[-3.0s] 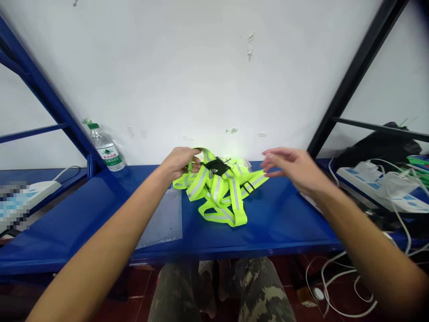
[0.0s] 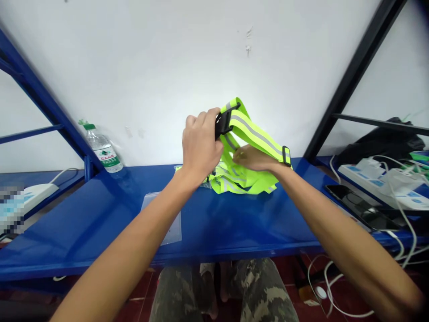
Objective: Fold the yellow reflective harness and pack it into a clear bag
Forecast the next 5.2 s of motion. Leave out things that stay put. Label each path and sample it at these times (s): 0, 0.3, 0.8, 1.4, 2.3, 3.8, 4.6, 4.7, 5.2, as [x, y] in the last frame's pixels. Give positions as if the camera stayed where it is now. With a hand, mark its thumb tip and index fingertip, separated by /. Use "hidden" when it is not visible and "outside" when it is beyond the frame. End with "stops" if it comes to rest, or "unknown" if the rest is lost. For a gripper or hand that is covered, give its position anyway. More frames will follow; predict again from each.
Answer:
yellow reflective harness: [245, 150] [237, 166] [248, 179] [243, 182] [244, 110] [229, 198] [239, 195] [241, 195] [238, 191]
left hand: [212, 140]/[224, 115] [205, 142]/[213, 122] [218, 157]/[223, 140] [202, 165]/[203, 161] [156, 97]/[159, 85] [187, 200]/[177, 194] [223, 218]/[231, 186] [219, 210]/[218, 178] [238, 208]/[243, 191]
right hand: [232, 163]/[232, 160] [239, 187]/[232, 180] [246, 160]/[247, 157] [280, 159]/[281, 157] [335, 103]/[322, 101] [288, 227]/[283, 220] [267, 209]/[269, 195] [266, 208]/[268, 199] [260, 202]/[263, 200]

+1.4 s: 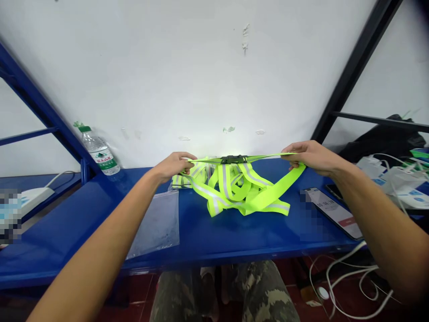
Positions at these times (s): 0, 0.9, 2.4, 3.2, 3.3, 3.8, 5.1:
yellow reflective harness: [241, 183] [241, 110] [227, 201] [238, 197] [240, 197] [237, 192] [225, 189]
left hand: [200, 167]/[200, 163] [150, 98]/[153, 86] [184, 203]/[174, 197] [222, 221]/[230, 188] [218, 213]/[216, 181] [237, 210]/[242, 193] [227, 216]/[223, 211]
right hand: [279, 159]/[280, 157] [334, 101]/[321, 100] [289, 229]/[283, 221] [267, 210]/[269, 196] [266, 210]/[267, 200] [259, 204]/[263, 201] [231, 215]/[226, 206]

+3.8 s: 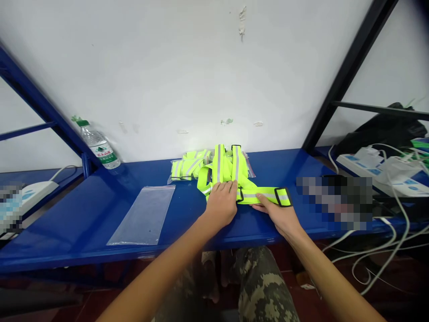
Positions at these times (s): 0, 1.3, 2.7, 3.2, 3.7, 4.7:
yellow reflective harness: [233, 183] [222, 180] [222, 182] [225, 191] [224, 189] [224, 184]
left hand: [233, 200]/[238, 184] [223, 205]/[220, 201] [220, 204]/[223, 188] [229, 205]/[226, 193] [238, 219]/[233, 193] [235, 207]/[226, 190]
right hand: [254, 193]/[258, 192] [227, 205]/[223, 197] [234, 194]/[231, 193] [237, 184]/[237, 198] [235, 184]/[237, 197] [239, 202]/[229, 196]

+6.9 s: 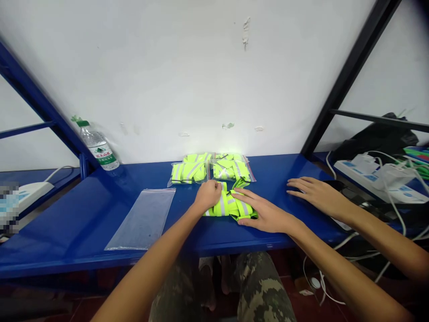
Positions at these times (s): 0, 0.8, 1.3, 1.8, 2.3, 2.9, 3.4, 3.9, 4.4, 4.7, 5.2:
yellow reflective harness: [231, 202] [234, 195] [229, 191] [223, 191] [226, 193] [221, 194] [219, 187] [223, 193] [227, 186] [229, 185] [229, 179]
left hand: [221, 184]/[220, 194] [234, 202]/[229, 190] [226, 186]/[216, 194] [222, 184]/[216, 178] [227, 188]/[221, 173] [230, 197]/[224, 176] [225, 188]/[217, 173] [230, 194]/[222, 174] [235, 199]/[220, 167] [230, 200]/[225, 167] [222, 195]/[222, 166]
right hand: [295, 192]/[284, 191] [294, 202]/[287, 197] [235, 172]/[236, 185] [222, 184]/[230, 174] [224, 179]/[229, 178] [224, 176]/[223, 167] [228, 177]/[227, 170] [225, 181]/[224, 175] [228, 176]/[230, 172] [225, 178]/[226, 172] [222, 185]/[222, 173]

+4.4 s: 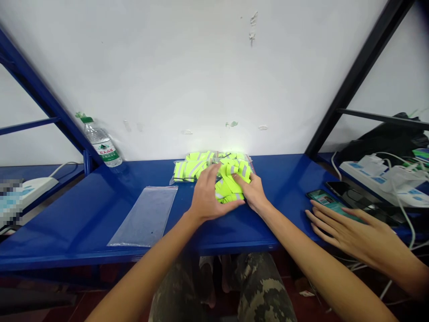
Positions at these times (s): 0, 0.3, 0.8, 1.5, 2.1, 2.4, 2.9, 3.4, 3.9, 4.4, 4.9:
yellow reflective harness: [231, 184] [232, 184] [232, 178] [229, 182] [232, 180] [235, 176] [241, 173] stops
clear plastic zip bag: [145, 216] [145, 216] [145, 216] [145, 216] [167, 218] [178, 209] [196, 196] [192, 186] [197, 184] [200, 184] [203, 185]
left hand: [239, 198]/[224, 165] [233, 199]/[229, 166] [224, 194]/[225, 164] [205, 190]/[190, 176] [204, 197]/[195, 201] [207, 191]/[206, 199] [219, 178]/[219, 186] [221, 176]/[219, 183] [228, 180]/[226, 186] stops
right hand: [232, 175]/[233, 171] [229, 177]/[229, 171] [225, 183]/[225, 172] [227, 184]/[228, 174] [230, 179]/[234, 171] [238, 174]/[239, 169] [244, 170]/[245, 167] [238, 176]/[241, 169] [241, 174]/[244, 169] [243, 171]/[238, 166] [244, 175]/[236, 167]

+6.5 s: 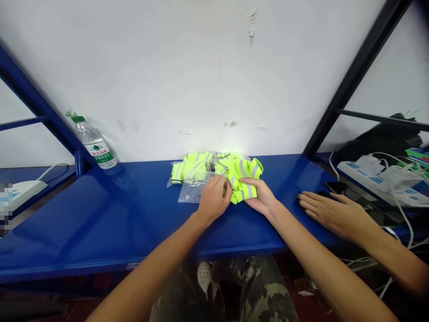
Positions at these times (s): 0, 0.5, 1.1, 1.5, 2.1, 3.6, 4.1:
clear plastic zip bag: [199, 189] [199, 194] [199, 196] [199, 195] [194, 198] [189, 199] [189, 199]
left hand: [227, 185]/[228, 190] [231, 189]/[229, 193] [232, 187]/[230, 192] [232, 186]/[230, 191] [225, 182]/[223, 185] [242, 201]/[232, 166] [227, 194]/[227, 175]
right hand: [239, 181]/[235, 169] [241, 177]/[241, 169] [243, 171]/[241, 169] [240, 172]/[241, 169] [235, 180]/[240, 170] [234, 179]/[235, 169] [231, 187]/[235, 168]

